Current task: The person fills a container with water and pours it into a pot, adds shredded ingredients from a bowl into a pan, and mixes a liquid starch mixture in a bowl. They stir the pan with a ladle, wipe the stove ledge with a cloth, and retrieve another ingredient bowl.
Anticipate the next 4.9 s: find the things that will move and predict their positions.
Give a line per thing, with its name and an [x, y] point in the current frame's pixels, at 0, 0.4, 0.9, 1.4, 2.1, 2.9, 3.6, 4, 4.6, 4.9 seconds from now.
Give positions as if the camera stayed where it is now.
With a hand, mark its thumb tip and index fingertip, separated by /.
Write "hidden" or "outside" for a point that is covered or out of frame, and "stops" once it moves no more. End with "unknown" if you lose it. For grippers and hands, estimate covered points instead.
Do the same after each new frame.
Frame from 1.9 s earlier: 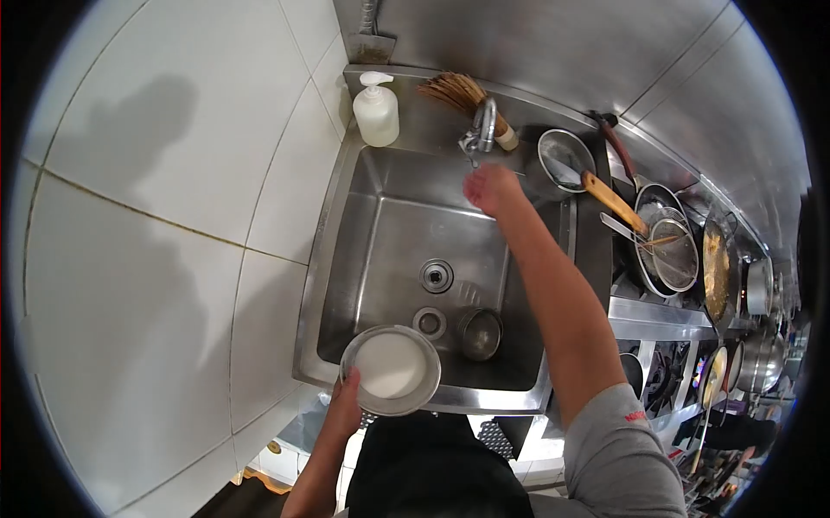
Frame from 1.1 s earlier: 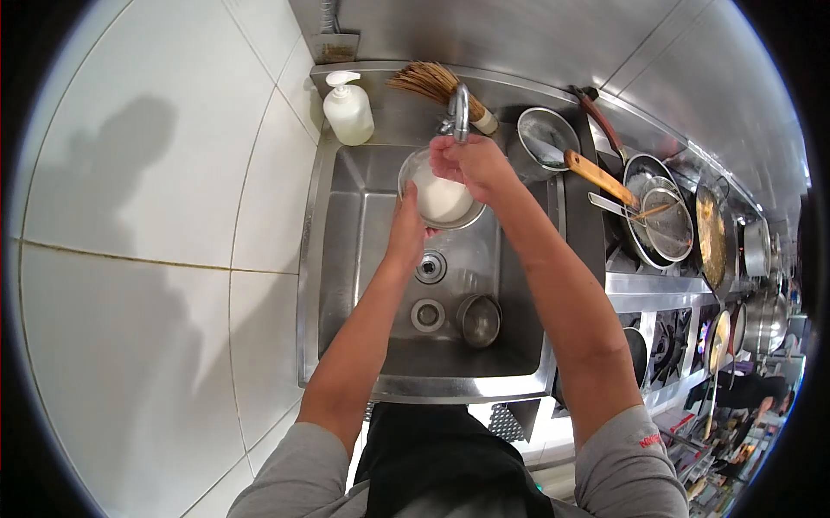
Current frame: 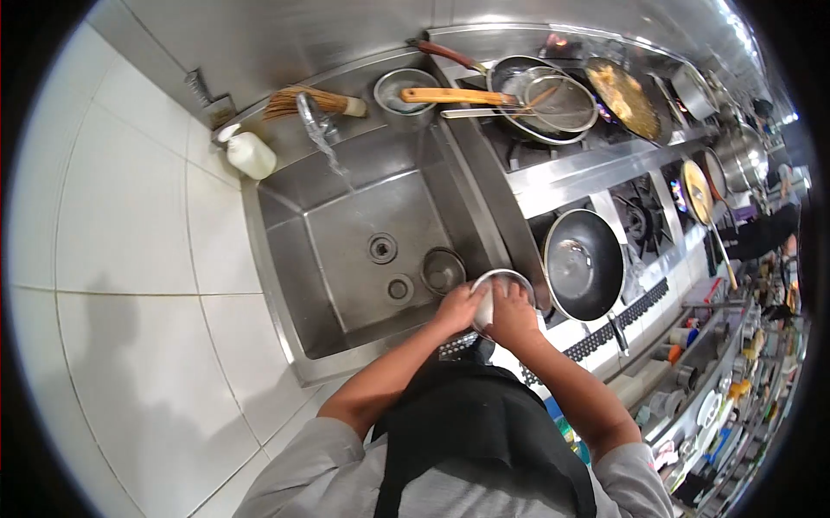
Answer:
metal bowl of white starch mixture: [501, 302] [497, 300] [498, 299] [497, 299] [497, 300] [496, 298] [497, 300] [493, 300] [486, 288] [491, 290]
left hand: [486, 286]/[480, 290] [363, 177]/[367, 181] [333, 161]/[326, 131] [428, 258]/[426, 246] [475, 312]/[478, 290] [473, 321]/[476, 298] [474, 316]/[479, 292] [468, 317]/[476, 291] [464, 310]/[464, 286] [469, 310]/[471, 286]
right hand: [489, 322]/[499, 278] [487, 322]/[498, 278] [488, 315]/[498, 279] [490, 315]/[499, 284] [499, 309]/[498, 294] [489, 325]/[494, 285] [487, 314]/[491, 297] [484, 330]/[477, 292] [467, 320]/[470, 292] [466, 322]/[471, 300]

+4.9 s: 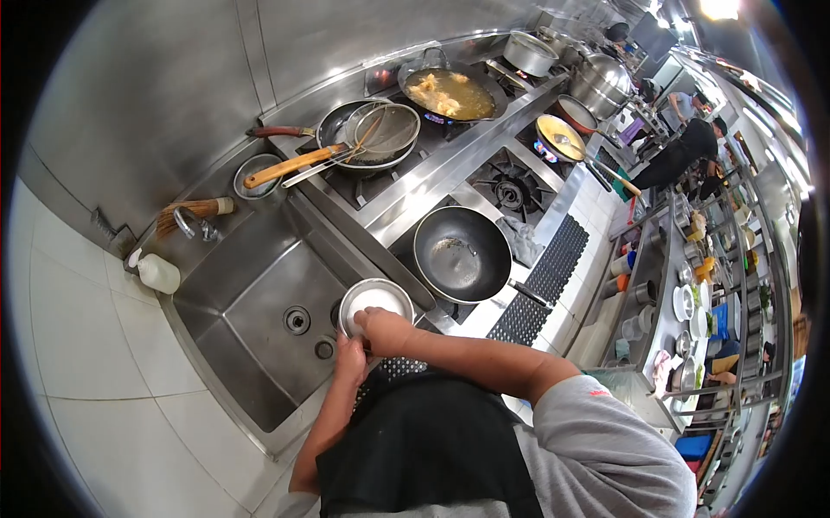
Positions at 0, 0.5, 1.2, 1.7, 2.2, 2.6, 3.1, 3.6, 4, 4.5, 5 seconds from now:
metal bowl of white starch mixture: [376, 311] [359, 304] [321, 297] [277, 305] [259, 323] [257, 359] [265, 364] [278, 363] [381, 327] [560, 237] [583, 206]
left hand: [364, 335]/[359, 314] [348, 332]/[339, 300] [320, 327]/[300, 303] [280, 333]/[261, 314] [263, 349]/[245, 336] [262, 384]/[245, 371] [268, 388]/[254, 377] [278, 391]/[266, 378] [380, 360]/[365, 344] [556, 257]/[546, 244] [583, 217]/[573, 208]
right hand: [367, 346]/[363, 326] [369, 331]/[361, 319] [328, 312]/[323, 295] [289, 312]/[282, 310] [207, 248]/[207, 248] [206, 233]/[212, 239] [196, 242]/[193, 237] [258, 257]/[232, 234] [551, 265]/[539, 252] [631, 307]/[638, 297] [632, 237]/[633, 223]

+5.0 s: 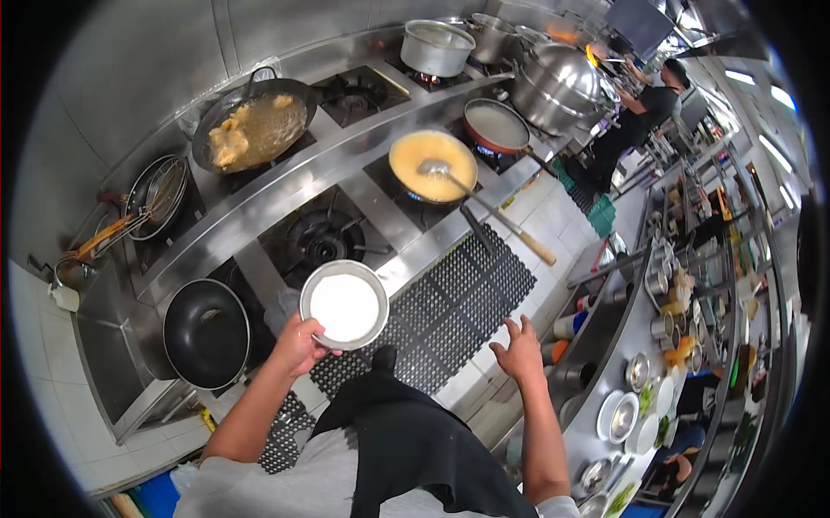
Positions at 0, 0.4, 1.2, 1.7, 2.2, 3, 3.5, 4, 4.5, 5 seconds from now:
metal bowl of white starch mixture: [344, 304] [408, 256] [426, 230] [397, 174] [405, 147] [412, 135] [427, 124] [424, 112] stops
long steel ladle with wooden grip: [488, 208] [480, 201] [489, 198] [498, 197] [510, 182] [513, 208] [503, 214] [479, 188] [492, 203] [501, 195]
left hand: [320, 328]/[327, 306] [394, 282]/[386, 257] [437, 256]/[411, 243] [401, 196]/[377, 183] [404, 164]/[383, 151] [412, 152]/[386, 135] [424, 137]/[398, 119] [425, 127]/[399, 110] stops
right hand: [495, 347]/[509, 321] [519, 243]/[523, 223] [516, 211]/[510, 212] [528, 200]/[516, 205] [539, 206]/[528, 199] [565, 231]/[554, 214] [545, 232]/[537, 215] [522, 212]/[518, 197] [519, 207]/[511, 213] [531, 197]/[519, 202]

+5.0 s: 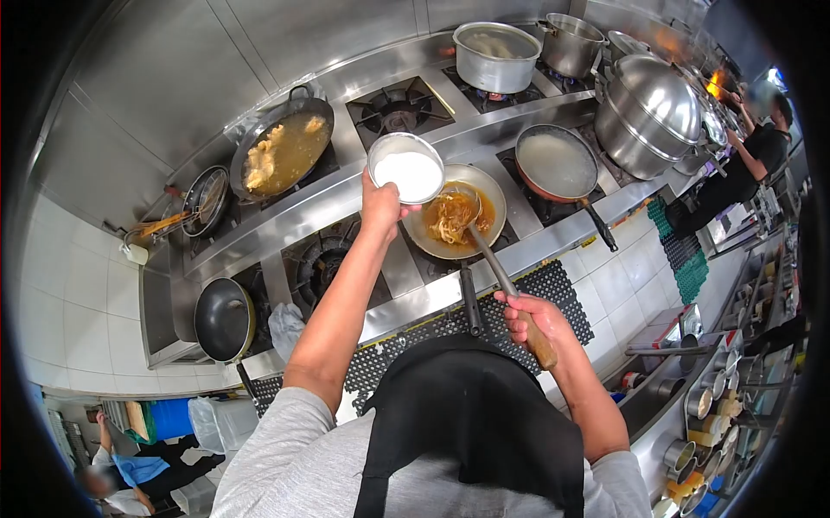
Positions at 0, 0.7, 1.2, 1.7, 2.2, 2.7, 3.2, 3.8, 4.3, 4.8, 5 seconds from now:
metal bowl of white starch mixture: [406, 168] [419, 167] [419, 163] [381, 172] [343, 262] [339, 293] [328, 303] [318, 306] [337, 297] [358, 296] [363, 303]
long steel ladle with wooden grip: [499, 273] [526, 291] [515, 297] [500, 254] [507, 275] [512, 272] [516, 238] [487, 283] [525, 273] [504, 262] [507, 275]
left hand: [395, 191]/[381, 164] [407, 186]/[391, 158] [411, 185]/[396, 161] [375, 199]/[365, 180] [338, 291]/[336, 271] [335, 326]/[329, 303] [325, 335]/[319, 313] [314, 338]/[313, 322] [331, 327]/[331, 314] [350, 324]/[347, 303] [353, 330]/[353, 315]
right hand: [512, 297]/[498, 298] [550, 345]/[551, 317] [543, 339]/[543, 315] [527, 297]/[528, 276] [526, 290]/[510, 295] [533, 293]/[515, 295] [526, 280]/[526, 281] [511, 299]/[488, 300] [536, 304]/[527, 303] [527, 305]/[531, 286] [536, 283]/[537, 292]

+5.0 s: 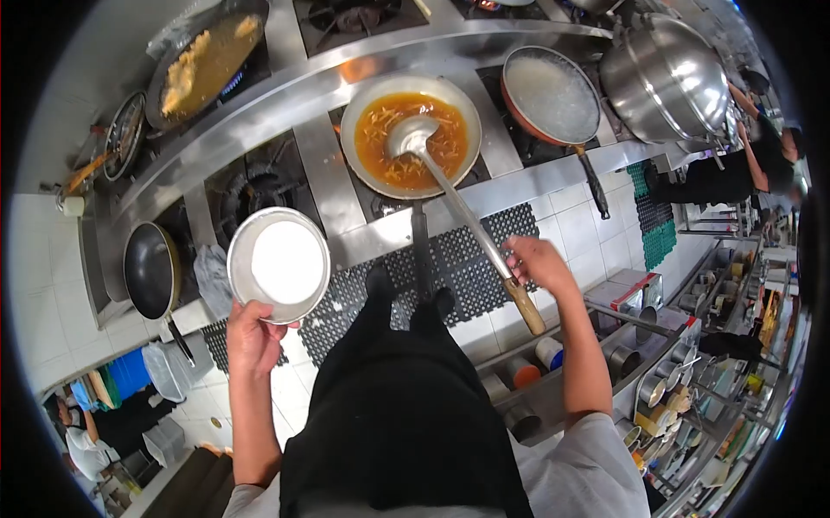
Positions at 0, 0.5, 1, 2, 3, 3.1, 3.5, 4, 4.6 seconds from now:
metal bowl of white starch mixture: [279, 265] [260, 293] [262, 298] [261, 265] [259, 192] [264, 177] [297, 125] [339, 97] [369, 87]
long steel ladle with wooden grip: [469, 223] [469, 223] [469, 223] [449, 226] [412, 254] [414, 252] [464, 233] [472, 289] [470, 285]
left hand: [267, 307]/[269, 280] [252, 329]/[248, 308] [254, 333]/[251, 313] [251, 305]/[251, 276] [243, 231]/[243, 192] [247, 216]/[246, 179] [276, 162]/[272, 125] [315, 129]/[308, 88] [350, 114]/[337, 80]
right hand: [509, 244]/[507, 253] [522, 205]/[513, 202] [517, 203]/[511, 198] [469, 277]/[473, 272] [450, 270]/[415, 267] [451, 275]/[419, 271] [462, 280]/[452, 265] [488, 359]/[489, 329] [487, 336]/[493, 314]

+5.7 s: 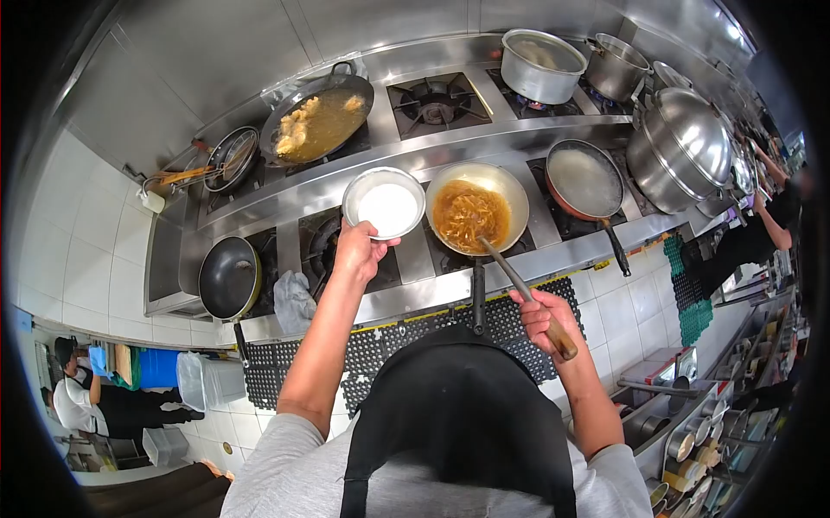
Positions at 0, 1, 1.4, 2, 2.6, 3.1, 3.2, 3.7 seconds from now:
metal bowl of white starch mixture: [384, 203] [353, 229] [356, 245] [357, 263] [352, 267] [360, 270] [359, 268] [347, 274]
long steel ladle with wooden grip: [517, 281] [512, 249] [494, 278] [552, 259] [498, 274] [505, 268] [513, 279] [536, 260]
left hand: [374, 228]/[367, 209] [344, 256]/[341, 234] [344, 272]/[345, 254] [347, 291]/[344, 269] [342, 298]/[338, 273] [347, 299]/[344, 275] [346, 299]/[344, 274] [336, 305]/[335, 282]
right hand: [535, 291]/[515, 295] [513, 281]/[515, 288] [520, 297]/[496, 295] [566, 290]/[556, 290] [510, 282]/[497, 286] [520, 273]/[504, 277] [521, 282]/[505, 287] [539, 292]/[538, 294]

